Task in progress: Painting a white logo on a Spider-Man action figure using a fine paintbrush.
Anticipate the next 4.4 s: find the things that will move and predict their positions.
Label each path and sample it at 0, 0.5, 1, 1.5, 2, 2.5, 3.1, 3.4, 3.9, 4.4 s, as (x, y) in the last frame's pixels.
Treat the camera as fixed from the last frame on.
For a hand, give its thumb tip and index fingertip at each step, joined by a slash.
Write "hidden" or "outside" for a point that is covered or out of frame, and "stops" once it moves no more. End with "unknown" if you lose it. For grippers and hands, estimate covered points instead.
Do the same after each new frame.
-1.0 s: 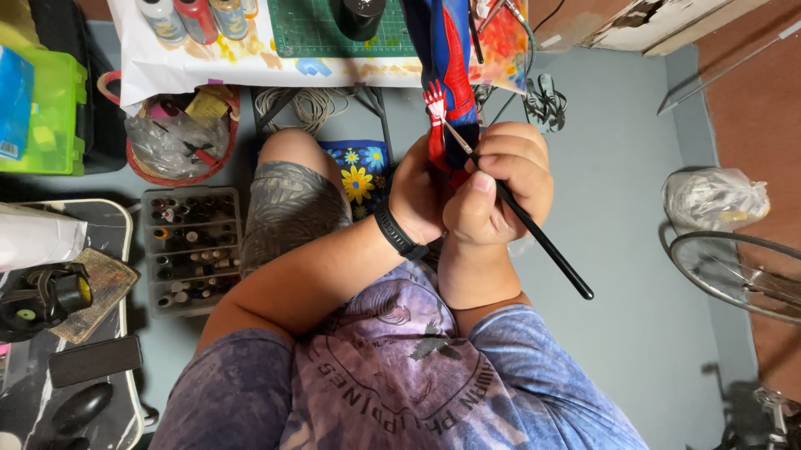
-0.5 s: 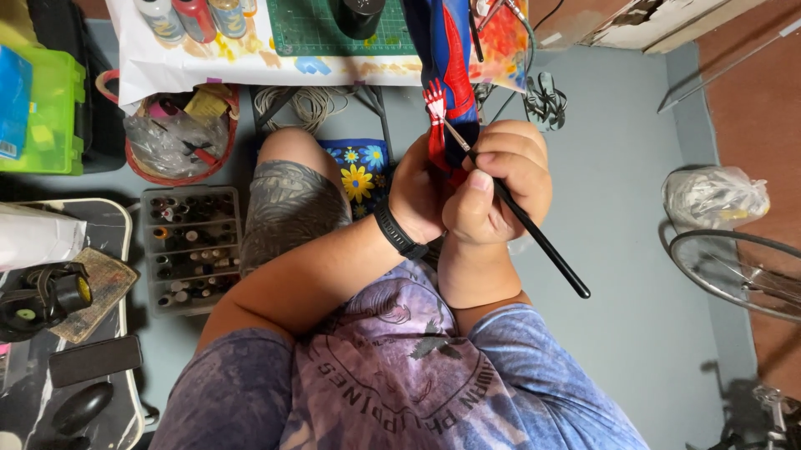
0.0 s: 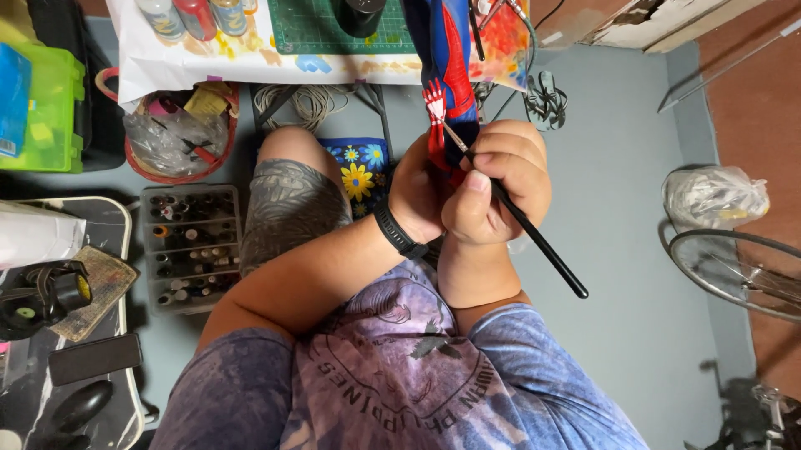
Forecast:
Spider-Man action figure: (447, 71) (447, 73) (445, 72) (446, 71) (446, 69) (402, 49) (385, 40) (283, 57) (204, 75) (218, 93)
fine black-handled paintbrush: (513, 207) (514, 211) (516, 208) (519, 207) (522, 204) (580, 223) (588, 203) (526, 74) outside outside
left hand: (439, 121)/(458, 139) (440, 123)/(467, 139) (442, 122)/(464, 137) (446, 124)/(465, 137) (447, 127)/(462, 137) (412, 116)/(428, 109) (379, 99)/(391, 67) (304, 126)/(313, 78) (240, 146)/(231, 96) (238, 152)/(225, 102)
right hand: (472, 173)/(473, 166) (473, 178)/(474, 171) (478, 180)/(480, 170) (480, 180)/(482, 170) (487, 176)/(489, 169) (560, 204)/(559, 197) (572, 176)/(574, 172) (498, 56)/(502, 51) outside outside

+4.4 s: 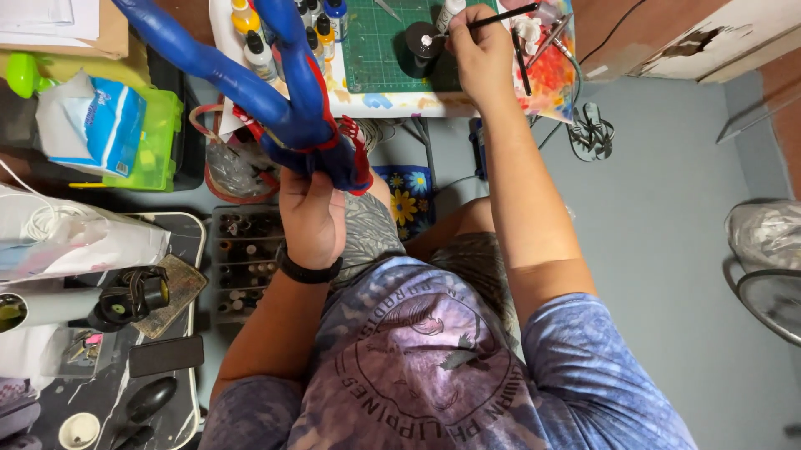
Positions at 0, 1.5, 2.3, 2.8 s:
Spider-Man action figure: (307, 127) (395, 145) (395, 152) (394, 152)
fine black-handled paintbrush: (484, 21) (558, 227) (544, 227) (544, 227)
left hand: (318, 175)/(310, 134) (418, 192)/(402, 160) (433, 197)/(402, 158) (435, 196)/(405, 161)
right hand: (455, 23)/(452, 29) (530, 210)/(540, 201) (507, 203)/(516, 197) (510, 204)/(516, 199)

